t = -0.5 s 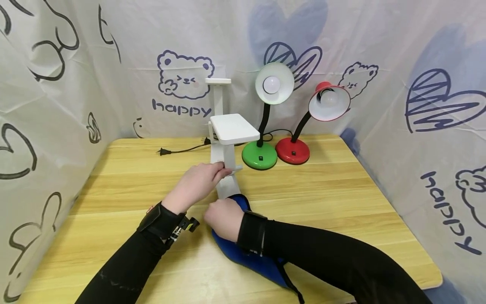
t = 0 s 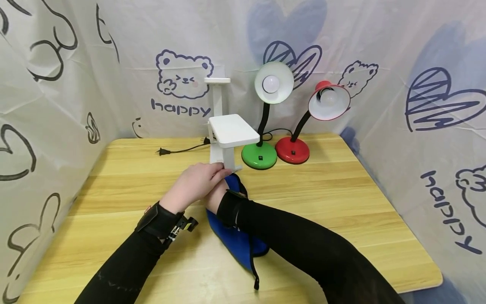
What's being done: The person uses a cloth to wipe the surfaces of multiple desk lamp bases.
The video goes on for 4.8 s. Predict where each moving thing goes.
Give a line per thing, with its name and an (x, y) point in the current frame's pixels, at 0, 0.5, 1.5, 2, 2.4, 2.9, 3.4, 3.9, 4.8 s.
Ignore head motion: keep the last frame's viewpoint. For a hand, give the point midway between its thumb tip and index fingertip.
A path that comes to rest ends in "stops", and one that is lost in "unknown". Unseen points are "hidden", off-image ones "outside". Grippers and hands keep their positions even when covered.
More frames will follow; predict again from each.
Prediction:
blue cloth with black trim: (247, 253) (244, 250) (245, 253) (245, 255) (240, 242) (236, 234) (252, 255) (274, 222) (266, 207)

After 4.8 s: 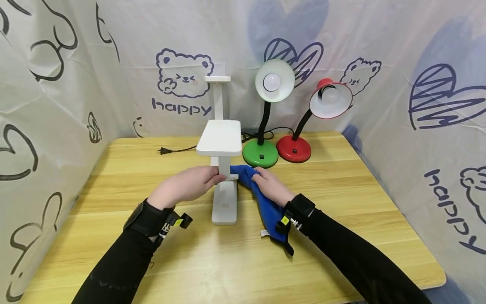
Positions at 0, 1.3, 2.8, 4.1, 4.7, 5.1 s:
blue cloth with black trim: (267, 207) (261, 201) (261, 200) (260, 199) (271, 199) (270, 194)
left hand: (221, 181) (221, 190) stops
right hand: (249, 175) (233, 163) (227, 161) (221, 165) (240, 170) (258, 193)

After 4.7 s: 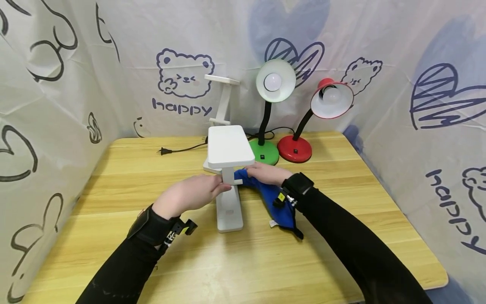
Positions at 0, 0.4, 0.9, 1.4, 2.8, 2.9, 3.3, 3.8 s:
white folding desk lamp: (228, 174) (228, 174) (219, 173) (201, 171) (164, 121) stops
blue cloth with black trim: (273, 199) (271, 194) (304, 195) hidden hidden (329, 190) (339, 192) (342, 188)
left hand: (224, 192) (224, 192) (218, 191) (199, 190) (165, 127) stops
right hand: (241, 170) (259, 194) (291, 192) unknown

